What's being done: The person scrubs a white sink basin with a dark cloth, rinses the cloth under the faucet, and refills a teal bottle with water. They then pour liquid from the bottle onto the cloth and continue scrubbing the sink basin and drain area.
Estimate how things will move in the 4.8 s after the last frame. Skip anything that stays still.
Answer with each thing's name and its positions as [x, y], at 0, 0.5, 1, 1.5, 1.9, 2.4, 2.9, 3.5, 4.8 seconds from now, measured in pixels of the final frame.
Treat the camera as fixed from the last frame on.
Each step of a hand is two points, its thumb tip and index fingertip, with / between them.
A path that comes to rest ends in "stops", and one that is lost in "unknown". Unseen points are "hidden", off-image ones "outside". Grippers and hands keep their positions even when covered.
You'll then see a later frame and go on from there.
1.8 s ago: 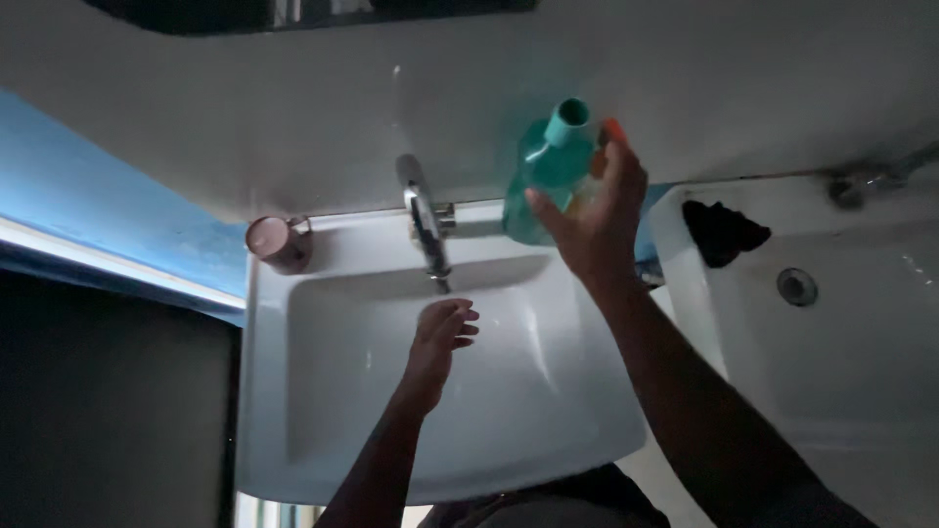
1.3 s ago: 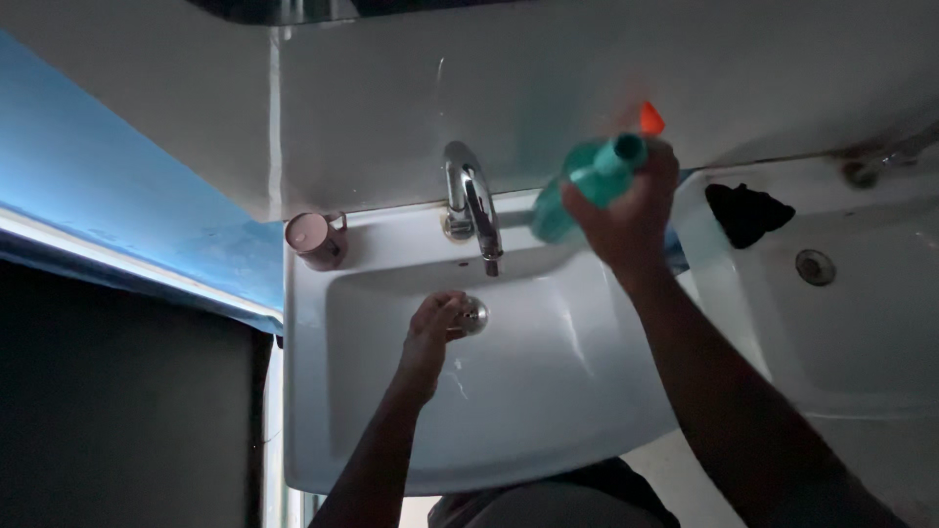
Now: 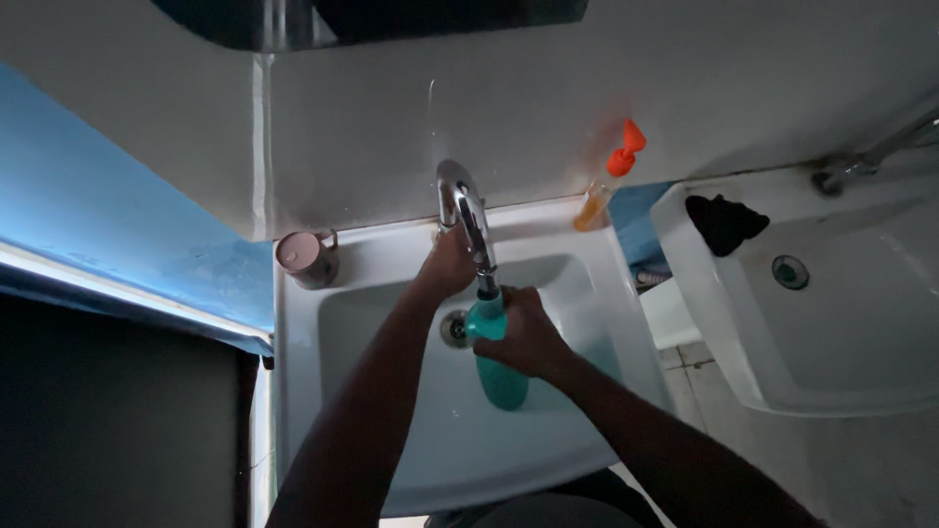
left hand: [473, 246]/[475, 217] [469, 240]/[474, 212] [475, 246]/[477, 223] [474, 248]/[478, 238] [468, 249]/[477, 242] [465, 254]/[474, 243] [475, 253]/[477, 240] [471, 258]/[480, 242] [490, 365]/[478, 316]

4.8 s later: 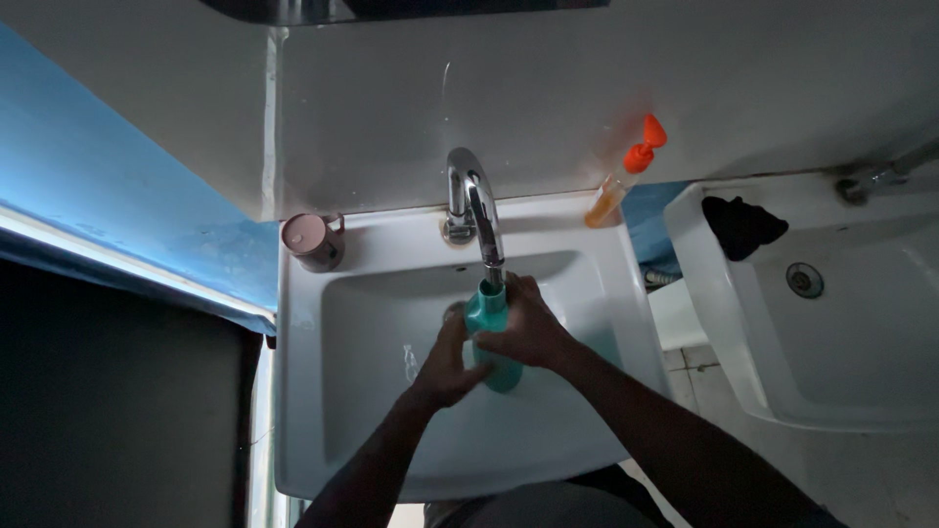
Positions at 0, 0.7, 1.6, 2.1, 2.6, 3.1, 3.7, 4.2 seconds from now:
left hand: [492, 359]/[481, 309] [497, 209]/[475, 159] [487, 212]/[470, 159] [489, 213]/[474, 160] [483, 218]/[471, 164] [485, 216]/[470, 162] [495, 209]/[470, 153] [425, 299]/[436, 305]

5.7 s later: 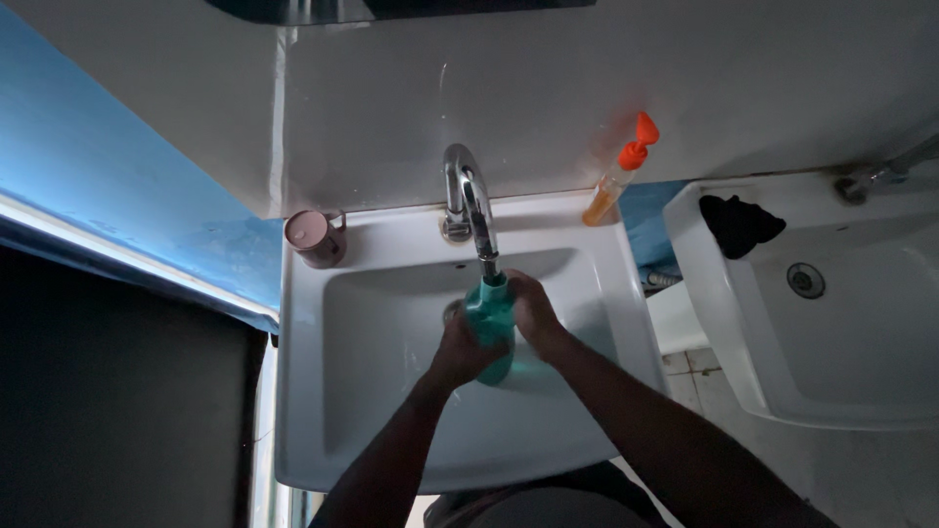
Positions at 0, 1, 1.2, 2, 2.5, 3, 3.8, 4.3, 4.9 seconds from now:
right hand: [503, 277]/[495, 293] [500, 279]/[497, 296] [499, 280]/[495, 297] [495, 283]/[492, 296] [490, 289]/[490, 296] [496, 285]/[493, 297] [492, 271]/[483, 268] [459, 193]/[475, 207] [455, 192]/[455, 195]

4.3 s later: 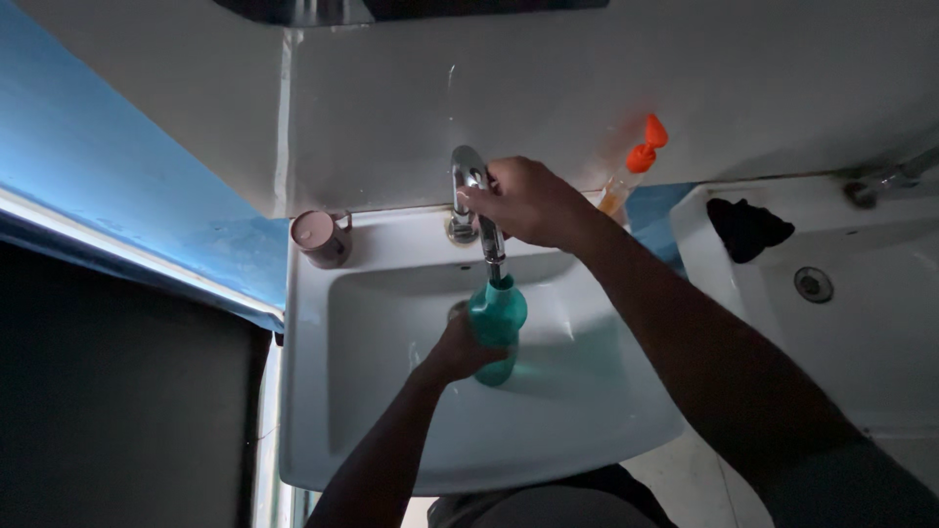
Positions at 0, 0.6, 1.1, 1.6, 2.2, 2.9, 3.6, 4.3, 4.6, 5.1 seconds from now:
left hand: [511, 353]/[502, 312] [505, 347]/[488, 305] [505, 351]/[482, 302] [507, 353]/[484, 301] [506, 352]/[482, 299] [511, 349]/[492, 302] [431, 393]/[421, 405] [444, 377]/[419, 397] [454, 373]/[437, 368] [365, 261]/[286, 238]
right hand: [465, 194]/[481, 208] [461, 193]/[461, 196] [464, 198]/[468, 201] [464, 192]/[463, 223] [519, 186]/[472, 214] [489, 342]/[497, 290] stops

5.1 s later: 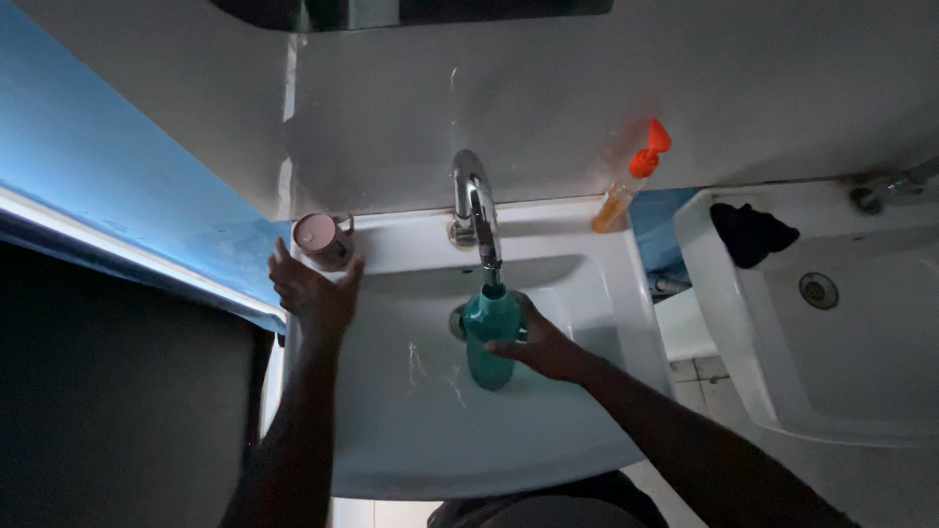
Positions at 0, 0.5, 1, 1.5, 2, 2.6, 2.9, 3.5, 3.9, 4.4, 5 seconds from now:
chrome faucet handle: [464, 230] [464, 230] [464, 230] [464, 230] [464, 230] [464, 230] [464, 230] [493, 229] [494, 232] [495, 231] [471, 246]
left hand: [361, 265]/[279, 241] [344, 240]/[321, 205] [342, 237]/[297, 193] [409, 278]/[355, 232] [502, 334]/[478, 282] [498, 339]/[478, 288] [500, 344]/[478, 290] [510, 353]/[481, 296] [507, 358]/[479, 298] [504, 362]/[477, 302] [513, 371]/[485, 307]
right hand: [488, 353]/[498, 295] [489, 351]/[499, 293] [491, 347]/[502, 289] [489, 346]/[499, 290] [492, 341]/[502, 290] [503, 353]/[500, 296] [517, 309]/[511, 276] [492, 231]/[490, 226] [496, 230]/[496, 235] [499, 232]/[494, 234] [518, 274]/[513, 260]

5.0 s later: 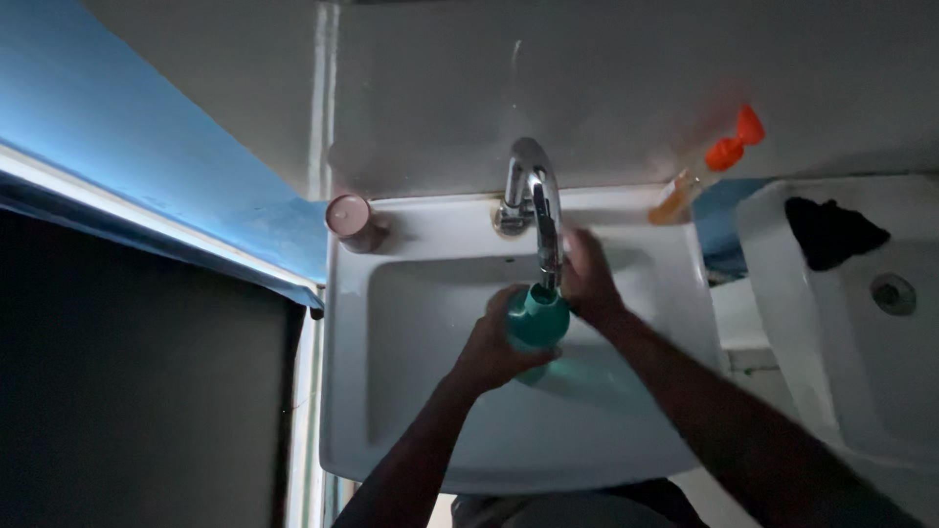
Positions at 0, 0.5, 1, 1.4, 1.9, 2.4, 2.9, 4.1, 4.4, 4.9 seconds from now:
teal plastic bottle: [536, 330] [552, 336] [637, 343] [802, 374] outside outside outside outside outside outside
dark cloth: [832, 232] [832, 232] [832, 232] [832, 232] [832, 232] [832, 232] [705, 251] outside outside outside
small white bottle cap: hidden [576, 366] [655, 373] [822, 406] hidden hidden hidden hidden hidden hidden
left hand: [557, 359]/[528, 290] [571, 367]/[560, 311] [663, 389]/[651, 320] [846, 432]/[815, 339] outside [892, 321]/[867, 275] [700, 264]/[680, 240] outside outside outside
right hand: [561, 256]/[557, 241] [539, 377]/[547, 330] [613, 380]/[634, 330] [777, 408]/[803, 360] [938, 480]/outside outside outside outside outside outside

